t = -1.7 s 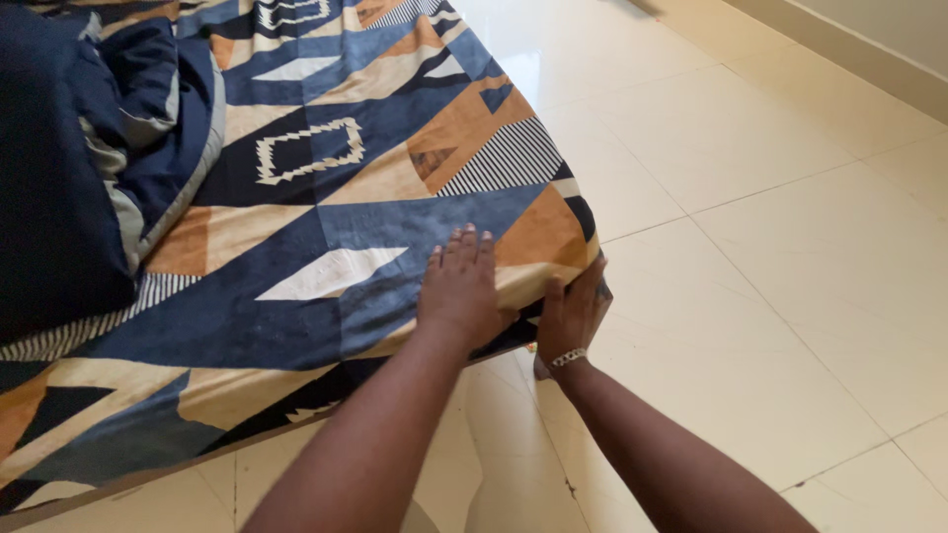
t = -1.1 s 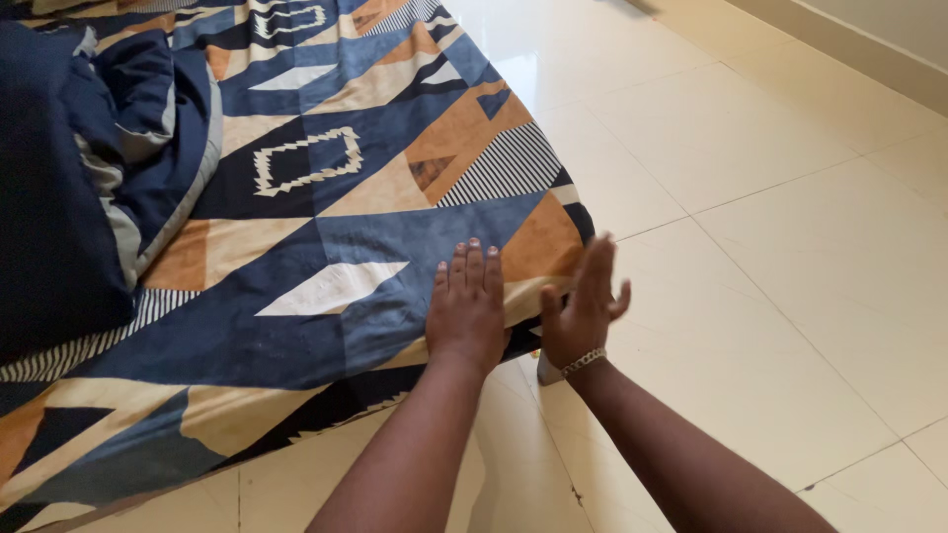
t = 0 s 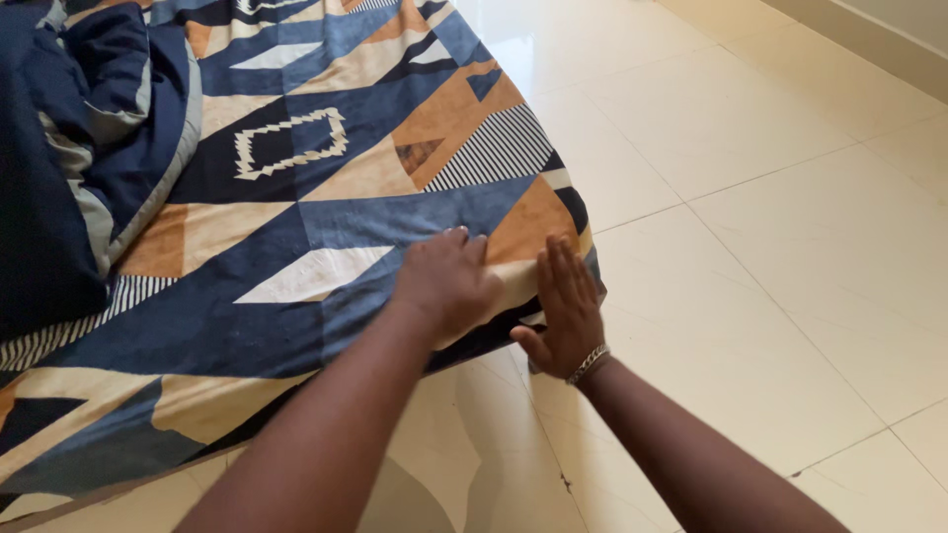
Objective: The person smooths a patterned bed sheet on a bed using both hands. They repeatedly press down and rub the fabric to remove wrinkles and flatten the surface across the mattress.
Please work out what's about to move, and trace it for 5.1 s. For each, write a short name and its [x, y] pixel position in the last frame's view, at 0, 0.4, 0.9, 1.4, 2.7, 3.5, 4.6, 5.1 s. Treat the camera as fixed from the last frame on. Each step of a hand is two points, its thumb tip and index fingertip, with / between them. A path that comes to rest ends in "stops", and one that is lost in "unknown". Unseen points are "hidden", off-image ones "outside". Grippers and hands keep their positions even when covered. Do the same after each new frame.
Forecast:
left hand: [495, 272]/[477, 243] [496, 273]/[458, 219] [490, 282]/[455, 227] [490, 283]/[455, 228] [487, 285]/[453, 229] [486, 283]/[451, 226] [488, 284]/[453, 229] [489, 295]/[468, 237]
right hand: [515, 327]/[554, 248] [549, 269]/[608, 223] [525, 319]/[567, 248] [585, 236]/[592, 206] [596, 207]/[572, 206] [517, 253]/[569, 216] [512, 310]/[564, 253] [505, 278]/[513, 241]

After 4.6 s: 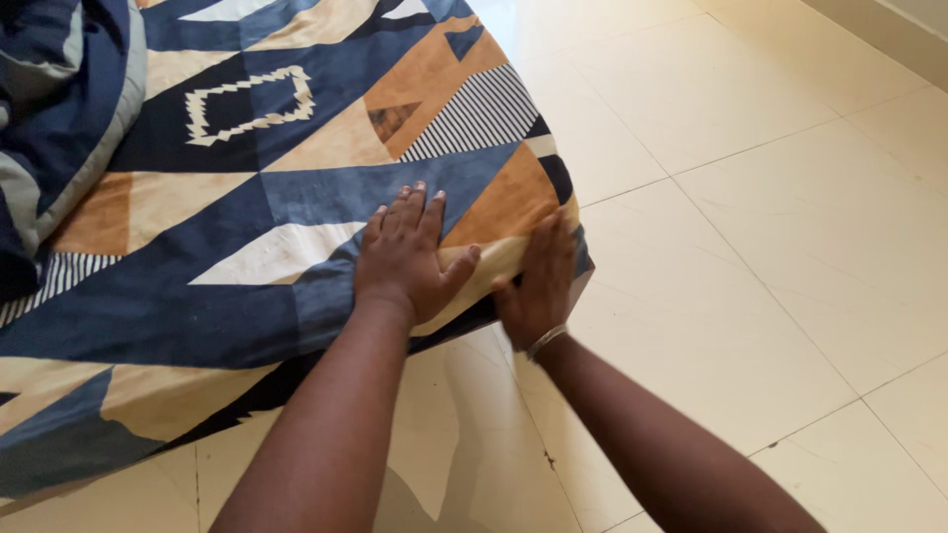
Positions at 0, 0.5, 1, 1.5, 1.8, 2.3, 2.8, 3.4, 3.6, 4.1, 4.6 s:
geometric patterned bed sheet: [264, 190] [257, 194] [260, 178] [248, 191] [242, 187] [236, 182] [238, 172] [267, 151] [286, 144] [278, 135] [277, 137]
left hand: [474, 250]/[435, 191] [476, 262]/[452, 200] [355, 215]/[278, 188] [484, 274]/[450, 202] [382, 242]/[329, 198] [396, 256]/[321, 198] [393, 265]/[316, 205] [411, 258]/[344, 209] [388, 198]/[309, 163] [389, 203]/[317, 171] [392, 210]/[319, 185]
right hand: [500, 278]/[555, 218] [493, 243]/[501, 204] [499, 250]/[508, 202] [494, 251]/[503, 206] [451, 243]/[468, 204] [438, 225]/[489, 151] [459, 202]/[508, 148] [445, 150]/[479, 93] [390, 177]/[385, 134] [447, 95]/[473, 29] [391, 148]/[406, 94]

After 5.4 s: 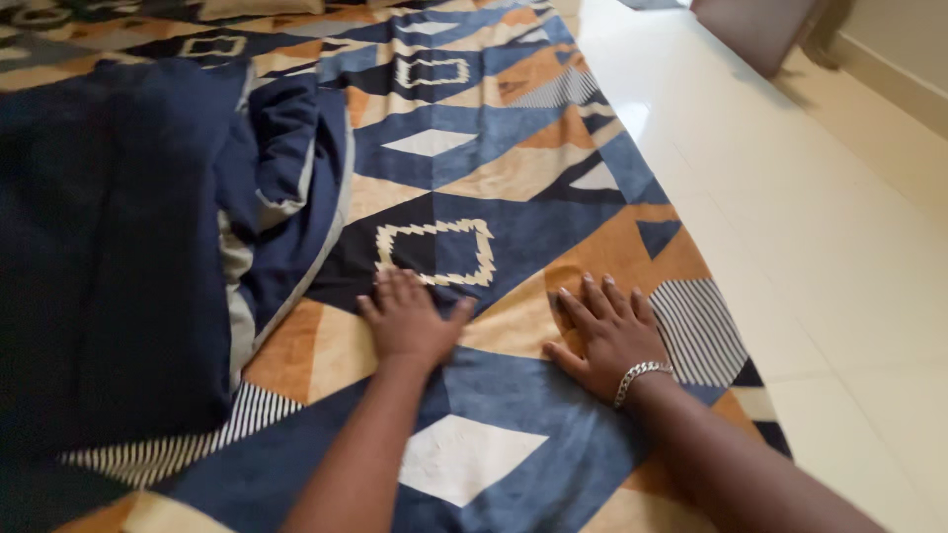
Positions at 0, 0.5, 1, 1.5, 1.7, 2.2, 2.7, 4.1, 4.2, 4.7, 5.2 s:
geometric patterned bed sheet: [452, 289] [444, 303] [444, 285] [428, 291] [441, 232] [458, 260] [447, 252] [453, 230] [454, 227] stops
left hand: [468, 299]/[402, 266] [436, 280]/[371, 241] [452, 296]/[400, 251] [511, 325]/[489, 267] [423, 272]/[396, 239] [438, 289]/[398, 263] [429, 291]/[400, 264] [403, 254]/[372, 230] [428, 261]/[396, 232] [416, 229]/[384, 202] [427, 225]/[402, 200]
right hand: [545, 346]/[561, 286] [543, 352]/[557, 294] [544, 354]/[553, 295] [525, 321]/[542, 260] [446, 295]/[451, 250] [562, 250]/[596, 209] [464, 271]/[482, 232] [488, 258]/[501, 231] [487, 260]/[500, 232] [483, 260]/[498, 231] [490, 250]/[498, 223]

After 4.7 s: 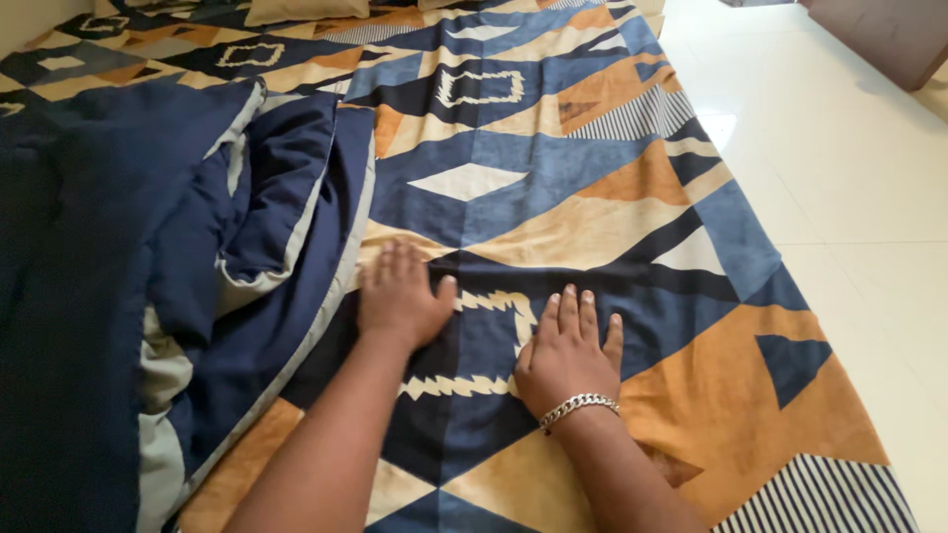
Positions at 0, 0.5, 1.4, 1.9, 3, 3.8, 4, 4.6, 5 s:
geometric patterned bed sheet: [504, 274] [505, 279] [496, 304] [486, 297] [490, 308] [494, 305] [499, 314] [492, 309] [499, 306]
left hand: [448, 279]/[409, 239] [461, 275]/[432, 237] [617, 348]/[609, 289] [596, 328]/[572, 274] [510, 404]/[448, 326] [511, 417]/[450, 334] stops
right hand: [535, 338]/[558, 293] [546, 325]/[559, 284] [657, 316]/[665, 295] [653, 322]/[657, 299] [558, 306]/[596, 261] [526, 369]/[538, 309] [617, 298]/[656, 247] [631, 256]/[667, 206] [612, 282]/[637, 228]

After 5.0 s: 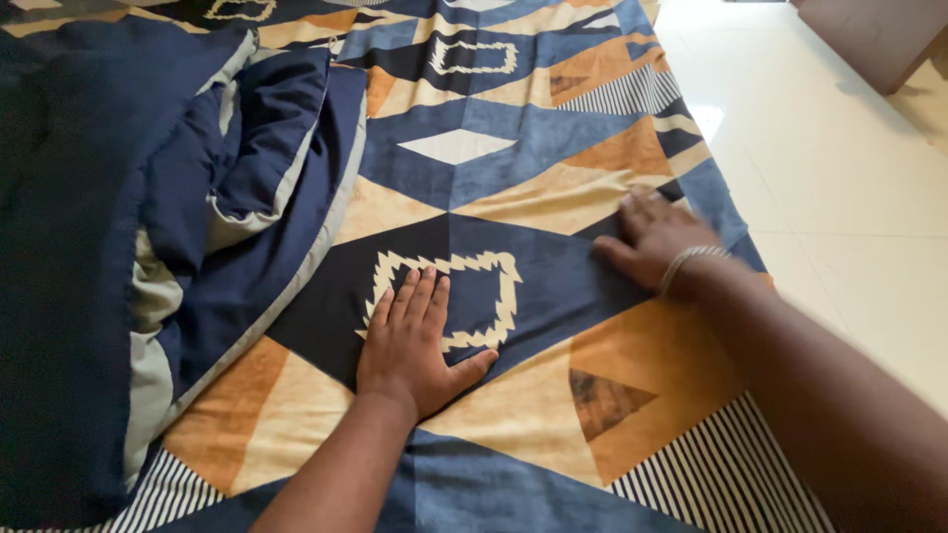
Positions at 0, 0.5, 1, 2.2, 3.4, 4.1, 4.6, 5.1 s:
geometric patterned bed sheet: [489, 255] [482, 254] [483, 256] [476, 255] [468, 264] [463, 268] [466, 272] [461, 264]
left hand: [490, 354]/[436, 276] [489, 351]/[434, 275] [486, 353]/[434, 277] [480, 353]/[429, 277] [473, 360]/[421, 285] [468, 366]/[418, 291] [469, 371]/[417, 296] [461, 365]/[412, 291]
right hand: [598, 241]/[626, 193] [612, 229]/[640, 183] [629, 228]/[666, 178] [625, 240]/[666, 186] [641, 244]/[703, 194] [526, 353]/[531, 276] [650, 262]/[715, 222] [593, 252]/[625, 210]

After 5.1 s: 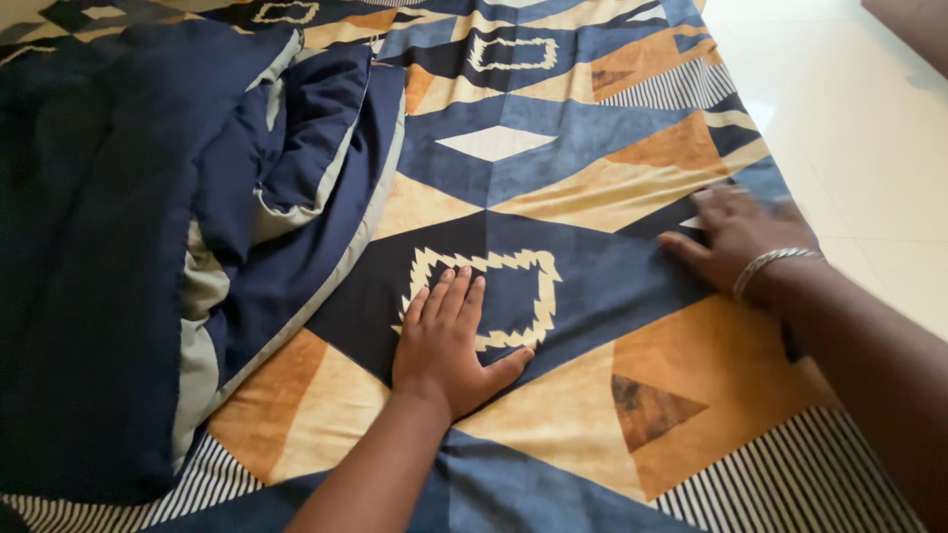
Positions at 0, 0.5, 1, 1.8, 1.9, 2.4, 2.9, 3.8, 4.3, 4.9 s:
geometric patterned bed sheet: [521, 252] [526, 202] [559, 201] [538, 207] [542, 212] [537, 201] [520, 217] [541, 223] [548, 191] [539, 183]
left hand: [525, 353]/[473, 278] [529, 241]/[459, 197] [555, 164]/[473, 137] [748, 169]/[637, 139] [767, 157]/[666, 131] [701, 135]/[607, 134] [633, 168]/[565, 161] [718, 155]/[647, 150] [682, 158]/[607, 165] [759, 205]/[642, 217]
right hand: [659, 241]/[693, 196] [672, 193]/[710, 148] [700, 197]/[717, 154] [696, 222]/[717, 176] [700, 224]/[716, 181] [707, 212]/[730, 169] [708, 211]/[728, 171] [723, 222]/[743, 185] [727, 216]/[754, 175] [742, 201]/[665, 173]

